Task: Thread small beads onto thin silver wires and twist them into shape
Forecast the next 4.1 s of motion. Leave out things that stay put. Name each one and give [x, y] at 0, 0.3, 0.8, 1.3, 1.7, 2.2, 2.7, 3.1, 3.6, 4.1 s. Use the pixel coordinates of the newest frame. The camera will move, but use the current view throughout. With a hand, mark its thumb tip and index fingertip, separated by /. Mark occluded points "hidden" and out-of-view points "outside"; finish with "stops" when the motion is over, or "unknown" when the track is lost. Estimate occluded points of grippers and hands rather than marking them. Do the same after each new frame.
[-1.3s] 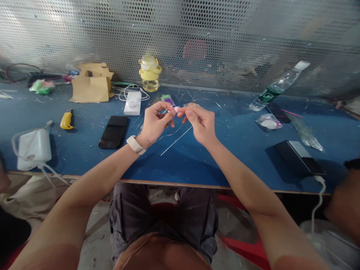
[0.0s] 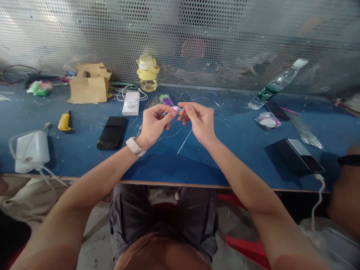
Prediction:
left hand: [179, 112]/[173, 113] [180, 114]/[174, 114] [182, 115]/[176, 115] [180, 113]/[175, 115] [175, 106]/[168, 109] [175, 107]/[169, 109] [175, 109]/[169, 110] [175, 108]/[169, 110] [176, 111]/[171, 112] [181, 114]/[174, 115]
right hand: [185, 104]/[176, 106] [186, 104]/[176, 107] [185, 104]/[177, 108] [183, 101]/[178, 114] [176, 116]/[171, 118] [178, 115]/[169, 108] [178, 113]/[170, 111] [178, 112]/[171, 111] [178, 118]/[174, 118] [179, 117]/[176, 121]

